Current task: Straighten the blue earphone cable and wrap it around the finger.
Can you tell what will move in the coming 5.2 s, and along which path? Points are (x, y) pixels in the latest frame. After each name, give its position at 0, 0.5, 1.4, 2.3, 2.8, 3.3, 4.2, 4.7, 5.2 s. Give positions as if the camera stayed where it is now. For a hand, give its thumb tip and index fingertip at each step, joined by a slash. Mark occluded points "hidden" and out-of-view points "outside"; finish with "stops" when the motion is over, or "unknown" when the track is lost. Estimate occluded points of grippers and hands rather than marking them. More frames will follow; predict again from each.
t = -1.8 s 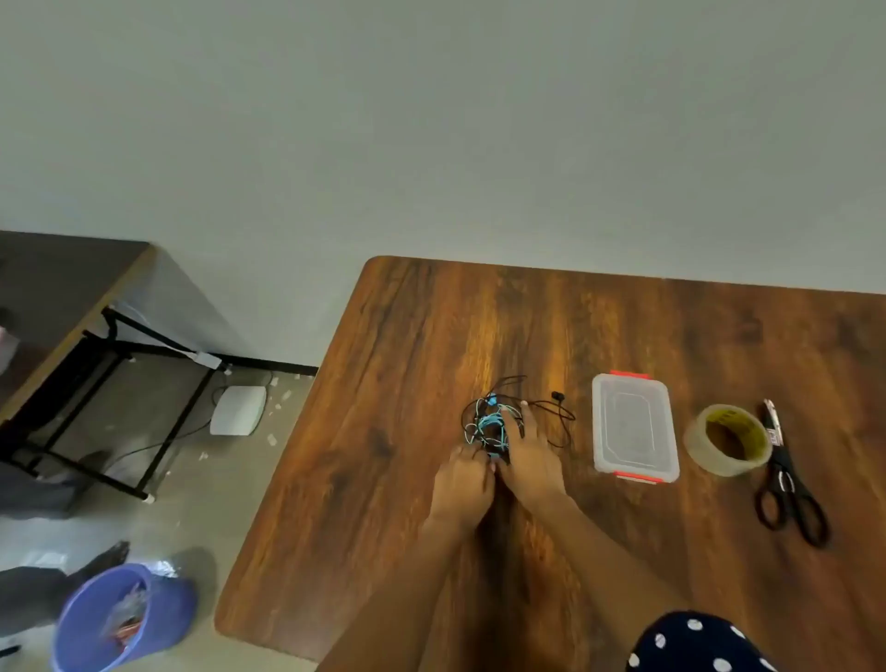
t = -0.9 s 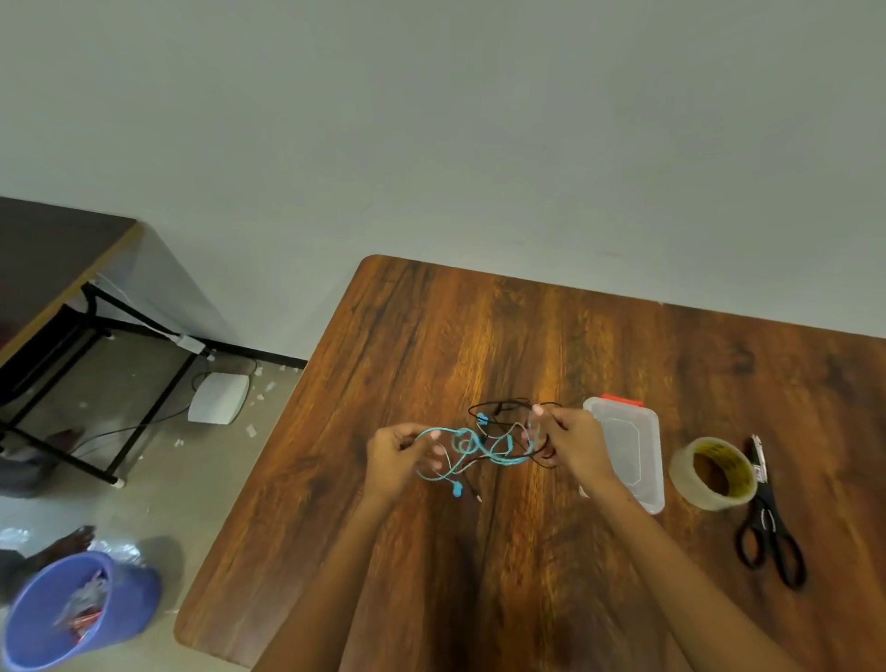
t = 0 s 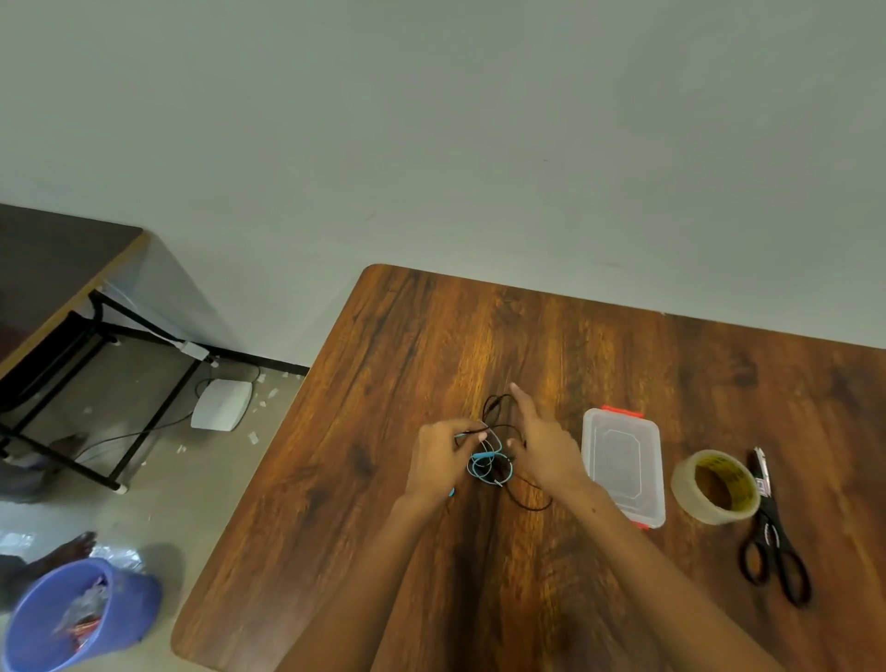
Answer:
blue earphones: (486, 461) (464, 478) (464, 478) (464, 478) (459, 474) (434, 525) (542, 591) (564, 576) (575, 590)
black earphones: (505, 441) (521, 441) (538, 388) (536, 415) (505, 413) (508, 443) stops
left hand: (482, 433)/(487, 425) (468, 419)/(469, 411) (537, 420)/(531, 378) (490, 427)/(499, 393) (446, 489)/(453, 449) (422, 560)/(421, 546) (493, 576)/(491, 552) (539, 591)/(545, 555) (498, 571)/(504, 561)
right hand: (512, 437)/(513, 382) (505, 383)/(504, 387) (573, 308)/(556, 288) (545, 394)/(549, 392) (534, 442)/(506, 418) (471, 553)/(454, 509) (537, 553)/(536, 531) (568, 547)/(564, 520) (592, 588)/(582, 564)

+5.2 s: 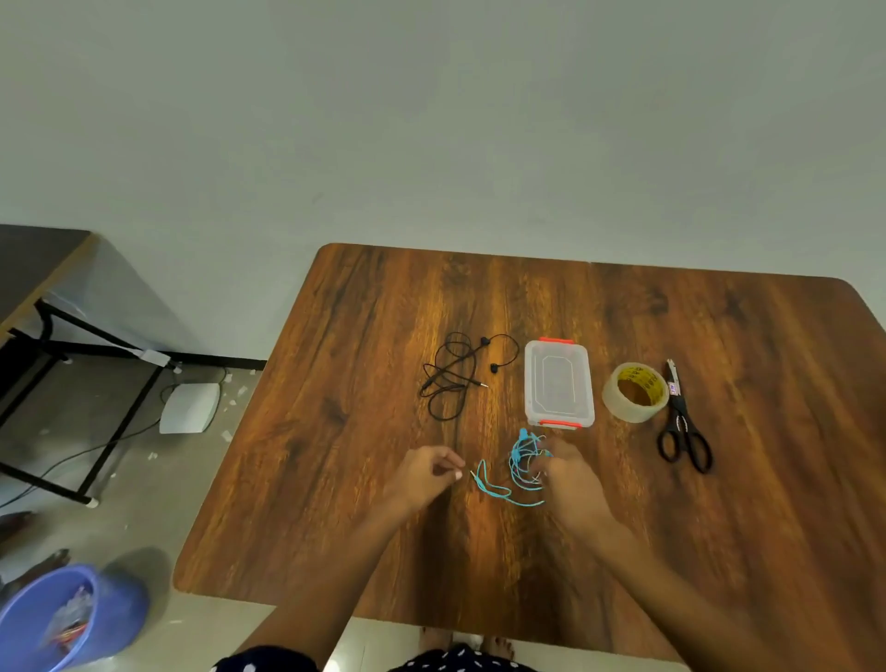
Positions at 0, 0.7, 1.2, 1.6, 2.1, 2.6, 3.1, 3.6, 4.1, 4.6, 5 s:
blue earphones: (519, 468) (484, 451) (510, 455) (496, 454) (502, 456) (506, 455) (506, 457) (505, 455) (507, 455) (507, 449) (536, 455)
left hand: (459, 473)/(464, 467) (480, 460)/(482, 438) (441, 406)/(445, 400) (464, 421)/(466, 420) (460, 412)/(470, 423) (436, 397)/(446, 370) (464, 411)/(468, 403) (414, 413)/(415, 403) (412, 415)/(421, 392) (446, 418)/(450, 398) (419, 420)/(425, 403)
right hand: (537, 473)/(528, 458) (491, 454)/(487, 446) (521, 411)/(502, 411) (479, 416)/(476, 410) (487, 418)/(486, 417) (493, 396)/(492, 396) (472, 409)/(464, 391) (511, 417)/(509, 418) (505, 409)/(504, 413) (498, 412)/(499, 414) (533, 421)/(531, 420)

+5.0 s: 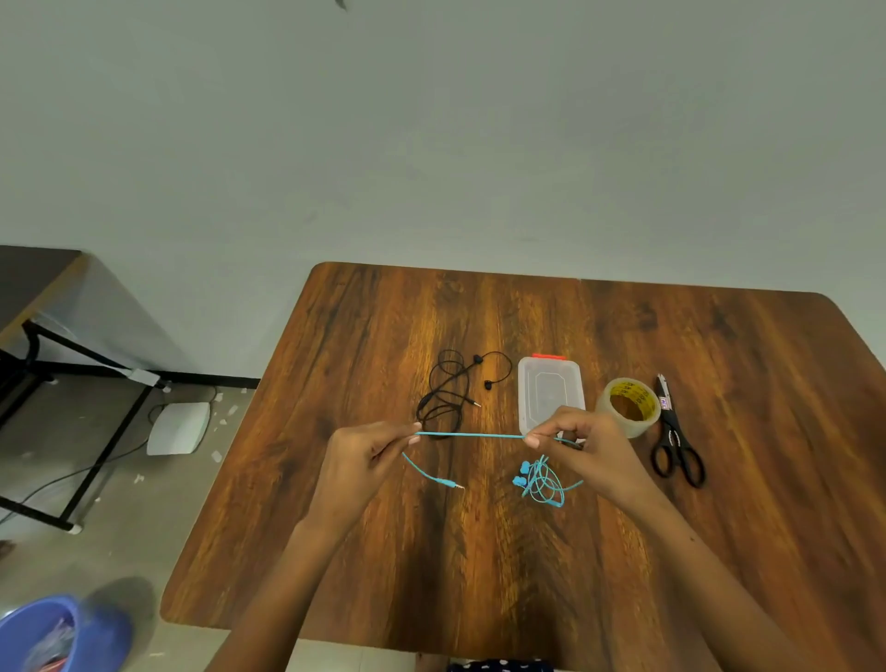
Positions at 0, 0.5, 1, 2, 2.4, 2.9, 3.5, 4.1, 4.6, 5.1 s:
blue earphones: (532, 474) (526, 485) (526, 496) (520, 479) (529, 471) (505, 482) (478, 440) (498, 487) (477, 440) (501, 487)
left hand: (415, 440)/(420, 423) (480, 448)/(484, 415) (419, 446)/(436, 427) (449, 441)/(462, 419) (432, 450)/(447, 427) (488, 463)/(491, 431) (417, 442)/(428, 432) (471, 449)/(482, 433) (419, 441)/(429, 427) (488, 452)/(496, 428)
right hand: (528, 439)/(526, 439) (473, 432)/(473, 434) (529, 448)/(526, 446) (513, 448)/(508, 443) (525, 447)/(522, 443) (485, 448)/(483, 447) (531, 449)/(528, 447) (486, 446)/(483, 445) (536, 450)/(531, 447) (485, 444)/(481, 448)

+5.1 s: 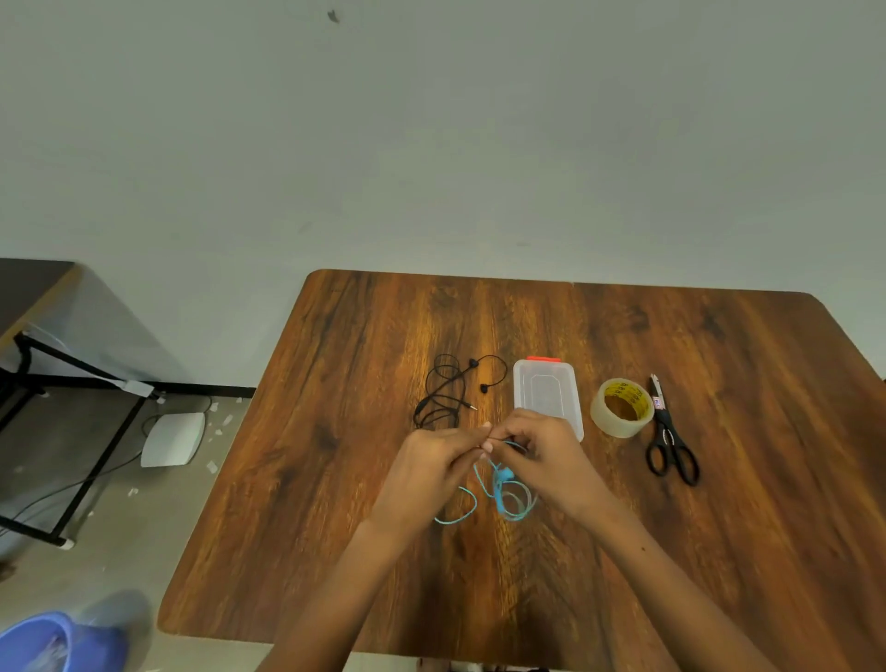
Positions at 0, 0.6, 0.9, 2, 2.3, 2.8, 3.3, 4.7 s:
blue earphones: (498, 486) (474, 441) (490, 510) (472, 502) (471, 502) (474, 502) (468, 500) (475, 511)
left hand: (485, 452)/(493, 429) (428, 441)/(436, 429) (467, 451)/(461, 409) (432, 449)/(444, 435) (428, 452)/(443, 424) (444, 447)/(453, 426) (435, 450)/(441, 430) (496, 462)/(500, 449)
right hand: (482, 444)/(478, 449) (532, 449)/(527, 448) (513, 448)/(508, 446) (519, 458)/(520, 448) (509, 455)/(513, 450) (516, 451)/(510, 451) (534, 452)/(531, 452) (494, 457)/(490, 457)

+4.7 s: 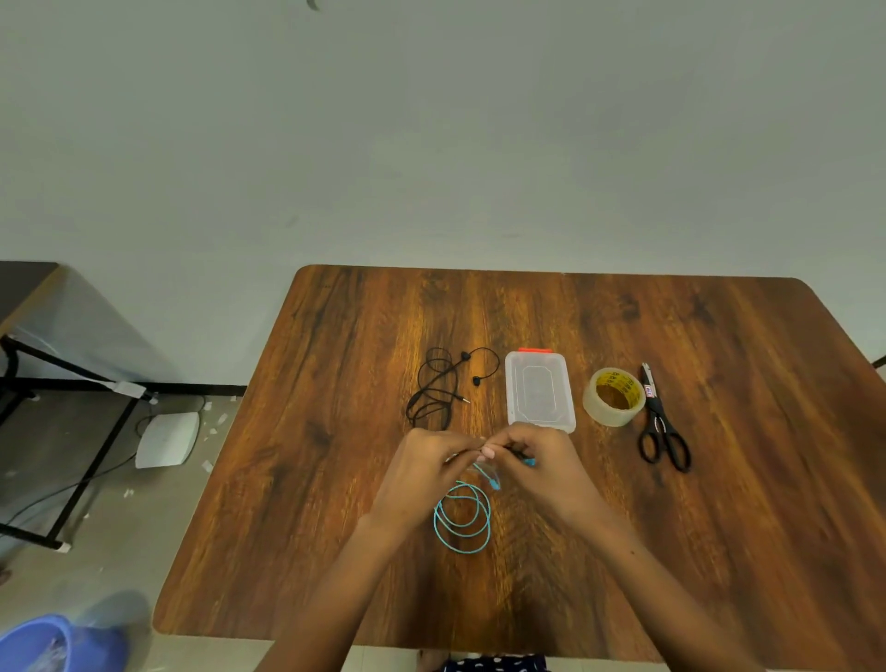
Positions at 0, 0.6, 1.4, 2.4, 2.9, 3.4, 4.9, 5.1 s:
blue earphones: (467, 504) (466, 502) (461, 495) (470, 495) (468, 500) (452, 473) stops
left hand: (486, 455)/(490, 442) (457, 452)/(469, 432) (423, 512)/(436, 502) (425, 483)/(433, 473) (431, 492)/(438, 484) (428, 474)/(428, 472) (443, 420)/(439, 391) (443, 425)/(422, 388)
right hand: (485, 450)/(480, 450) (512, 457)/(509, 446) (458, 571)/(452, 538) (490, 475)/(488, 474) (497, 500)/(485, 480) (454, 490)/(453, 456) (440, 473)/(456, 478) (449, 478)/(452, 477)

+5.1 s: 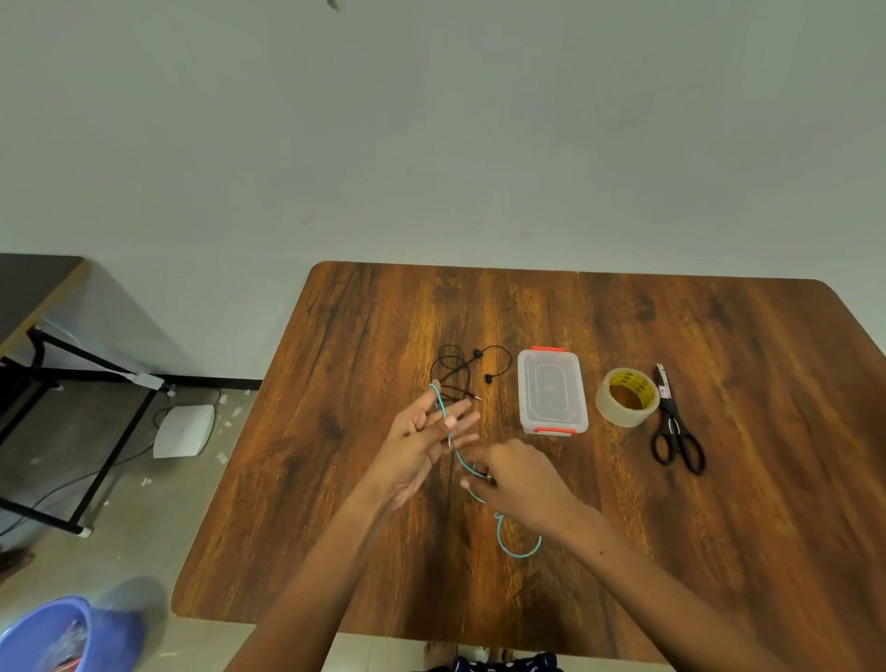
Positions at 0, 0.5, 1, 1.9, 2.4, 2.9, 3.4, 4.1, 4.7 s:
blue earphones: (468, 466) (488, 480) (490, 467) (481, 491) (492, 503) (475, 487) (473, 486) (479, 486) (451, 453)
left hand: (456, 420)/(435, 384) (482, 461)/(493, 420) (487, 490)/(517, 441) (467, 427)/(460, 393) (486, 512)/(510, 470) (476, 466)/(488, 419) (470, 465)/(463, 419) (481, 485)/(510, 436) (455, 441)/(454, 407)
right hand: (460, 473)/(464, 472) (481, 468)/(474, 466) (494, 420)/(490, 417) (471, 467)/(479, 492) (493, 463)/(490, 459) (489, 466)/(478, 467) (477, 480)/(473, 475) (490, 436)/(481, 441) (459, 478)/(454, 482)

